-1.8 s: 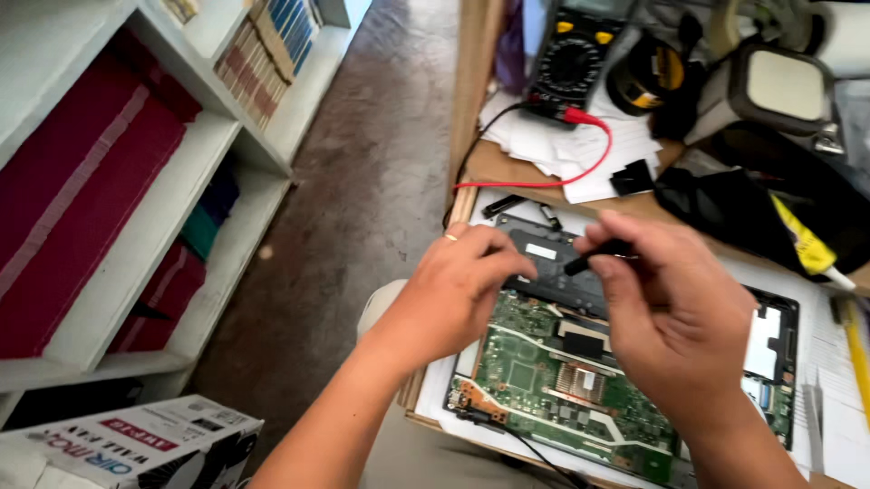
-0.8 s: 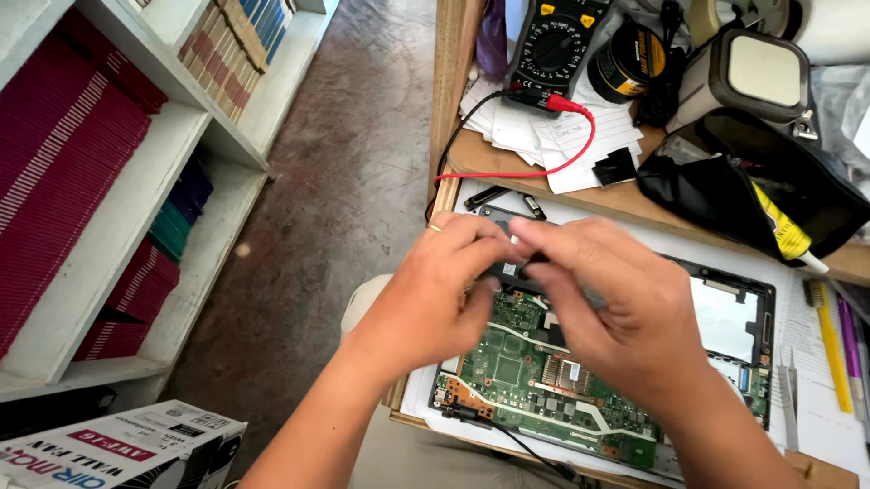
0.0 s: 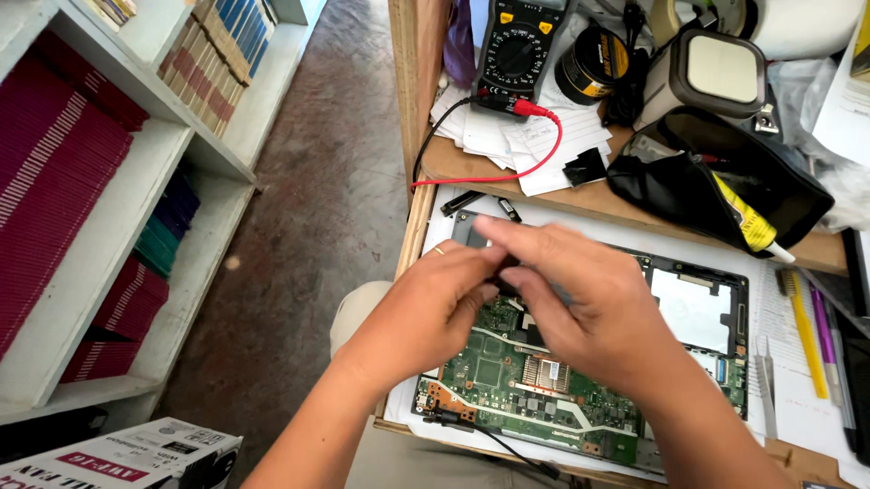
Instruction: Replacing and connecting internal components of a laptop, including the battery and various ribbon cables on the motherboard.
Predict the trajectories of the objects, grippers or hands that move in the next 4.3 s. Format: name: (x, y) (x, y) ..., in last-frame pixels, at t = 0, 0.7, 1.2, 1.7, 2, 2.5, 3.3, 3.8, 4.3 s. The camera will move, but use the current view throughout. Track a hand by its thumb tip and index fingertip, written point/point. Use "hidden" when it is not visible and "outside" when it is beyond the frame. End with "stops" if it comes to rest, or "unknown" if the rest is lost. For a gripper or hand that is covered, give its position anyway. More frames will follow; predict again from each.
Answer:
black precision screwdriver: (506, 268) (614, 224) (617, 209) (605, 178) (616, 190) (591, 188) (566, 180) stops
left hand: (487, 290)/(496, 285) (437, 314)/(468, 283) (446, 315)/(489, 271) (488, 300)/(518, 265) (499, 300)/(517, 267) stops
right hand: (509, 272)/(488, 224) (581, 248)/(623, 170) (598, 230)/(631, 156) (592, 196)/(612, 126) (608, 206)/(626, 137) (578, 207)/(591, 141) (558, 194)/(548, 143) (554, 196)/(546, 139) (548, 198)/(544, 147)

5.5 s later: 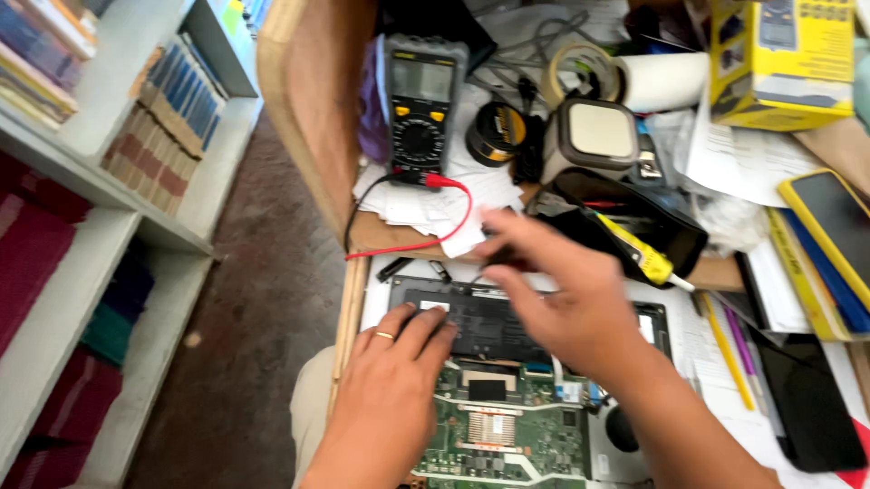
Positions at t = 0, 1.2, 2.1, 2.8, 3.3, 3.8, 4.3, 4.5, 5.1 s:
black precision screwdriver: (498, 258) (685, 350) (634, 354) (607, 358) (625, 361) (625, 360) (797, 415) (780, 424) hidden
left hand: (428, 377)/(452, 329) (507, 404)/(533, 363) (516, 409)/(537, 363) (513, 409)/(533, 365) (512, 416)/(535, 363) (514, 421)/(546, 366) outside outside/(662, 475) (491, 398)/(496, 383)
right hand: (491, 276)/(484, 220) (644, 361)/(663, 303) (601, 362)/(620, 311) (596, 366)/(605, 324) (594, 366)/(601, 325) (615, 360)/(608, 330) (780, 419)/(787, 391) (761, 415)/(751, 391) (708, 412)/(709, 383)

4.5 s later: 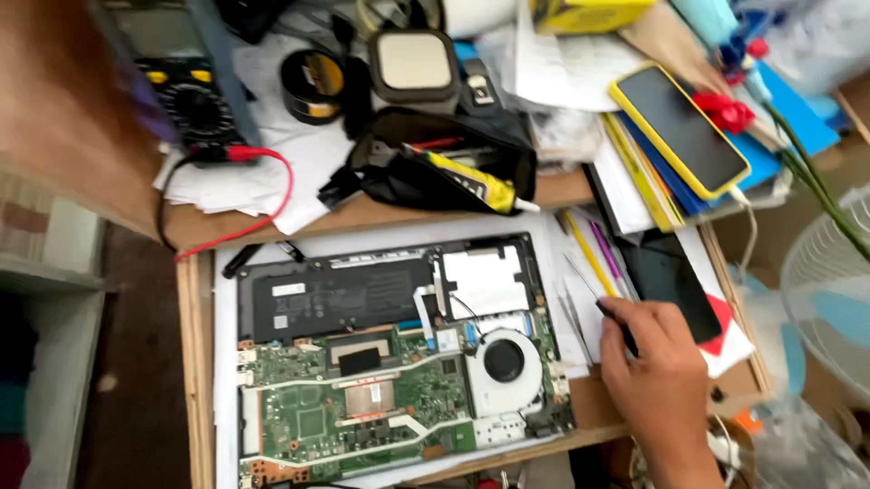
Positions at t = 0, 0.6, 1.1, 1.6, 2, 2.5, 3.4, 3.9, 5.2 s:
black precision screwdriver: (618, 323) hidden hidden (591, 323) stops
metal tweezers: (575, 326) (574, 307) (523, 309) (477, 326) (464, 332) (457, 330) (442, 329) stops
left hand: (438, 453)/(479, 412) (347, 374)/(354, 357) (390, 368)/(403, 373) (392, 369)/(405, 375) (395, 373)/(406, 374) (395, 372)/(408, 372) (387, 337)/(385, 352) (401, 333)/(399, 340) (412, 321)/(418, 335)
right hand: (619, 316)/(607, 297) (582, 325)/(580, 297) (539, 319)/(522, 301) (501, 338)/(484, 323) (479, 332)/(466, 334) (475, 328)/(467, 334) (464, 325)/(456, 325) (464, 325)/(452, 322) (465, 325)/(452, 319)

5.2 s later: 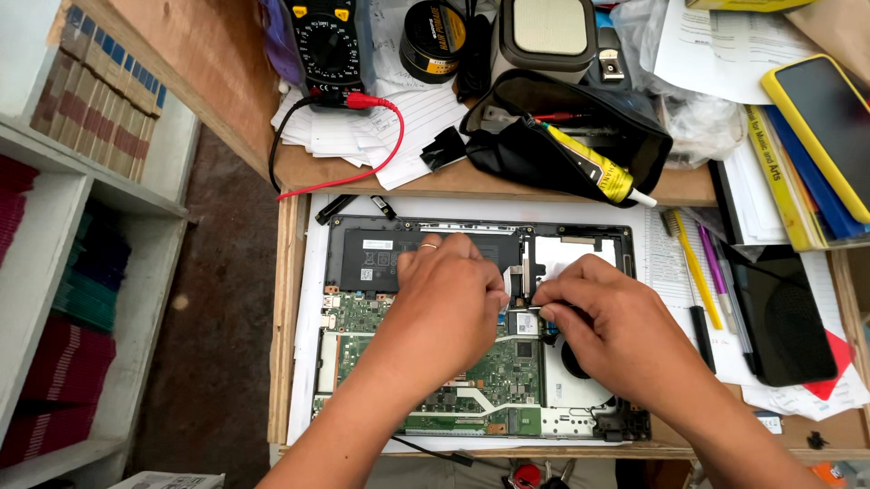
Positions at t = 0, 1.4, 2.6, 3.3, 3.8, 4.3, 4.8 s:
metal tweezers: (531, 308) (531, 310) (526, 309) (546, 299) (531, 299) stops
left hand: (495, 295)/(497, 311) (493, 296)/(497, 314) (494, 298)/(500, 310) (492, 305)/(497, 314) (484, 313)/(486, 323) (480, 316)/(484, 323) (486, 300)/(499, 282)
right hand: (551, 310)/(536, 301) (546, 310)/(535, 310) (545, 304)/(530, 305) (534, 315)/(528, 306) (519, 304)/(510, 303) (518, 304)/(501, 307) (524, 308)/(505, 308)

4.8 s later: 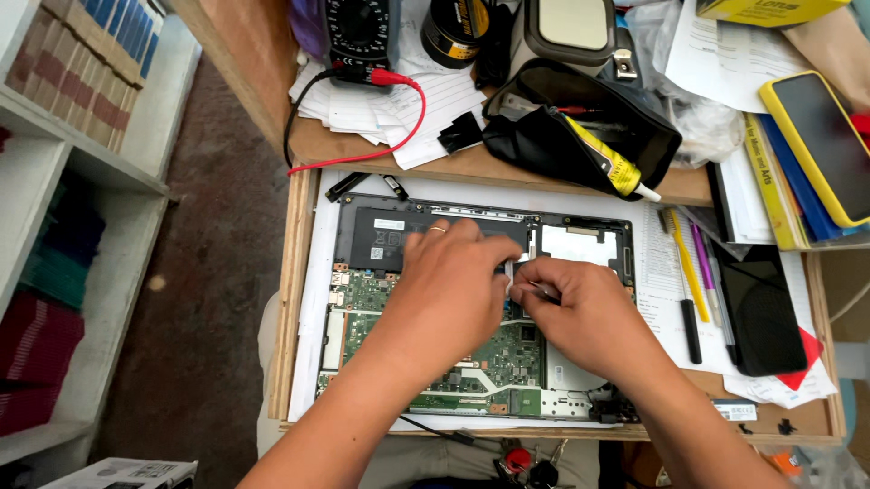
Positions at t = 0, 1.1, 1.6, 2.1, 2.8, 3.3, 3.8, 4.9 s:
metal tweezers: (538, 289) (539, 374) (533, 375) (526, 371) (703, 363) (701, 361) (708, 321) (588, 277)
left hand: (498, 283)/(510, 266) (507, 276)/(521, 253) (506, 276)/(521, 254) (506, 277)/(521, 256) (487, 289)/(506, 277) (518, 319)/(523, 274) (515, 317)/(523, 274) (450, 346)/(474, 305)
right hand: (531, 293)/(513, 293) (567, 361)/(521, 318) (559, 356)/(514, 311) (557, 357)/(513, 310) (659, 335)/(644, 323) (658, 339)/(652, 312) (719, 336)/(706, 307) (577, 286)/(564, 278)

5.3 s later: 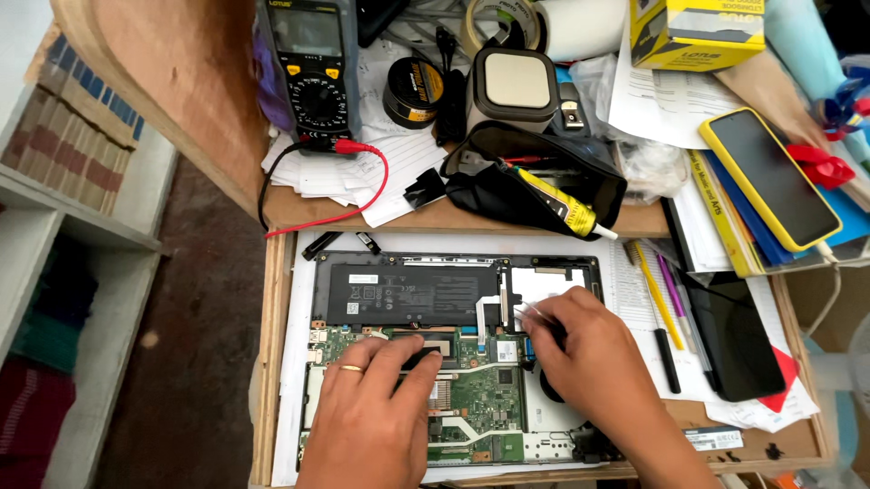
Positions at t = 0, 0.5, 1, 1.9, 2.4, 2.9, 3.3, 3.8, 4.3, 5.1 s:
metal tweezers: (537, 315) (515, 333) (513, 334) (514, 334) (514, 333) (514, 332) (518, 333) (540, 315) (597, 308) (552, 317)
left hand: (414, 402)/(435, 358) (462, 382)/(483, 345) (466, 360)/(492, 336) (459, 355)/(487, 339) (460, 358)/(490, 334) (457, 357)/(487, 339) (459, 359)/(492, 334) (464, 361)/(493, 346) (463, 363)/(499, 336) (455, 365)/(489, 335)
right hand: (532, 325)/(530, 325) (528, 349)/(528, 326) (528, 348)/(532, 330) (528, 345)/(531, 327) (530, 344)/(532, 327) (531, 342)/(531, 328) (528, 345)/(530, 331) (536, 341)/(533, 305) (601, 327)/(579, 300) (529, 334)/(529, 321)

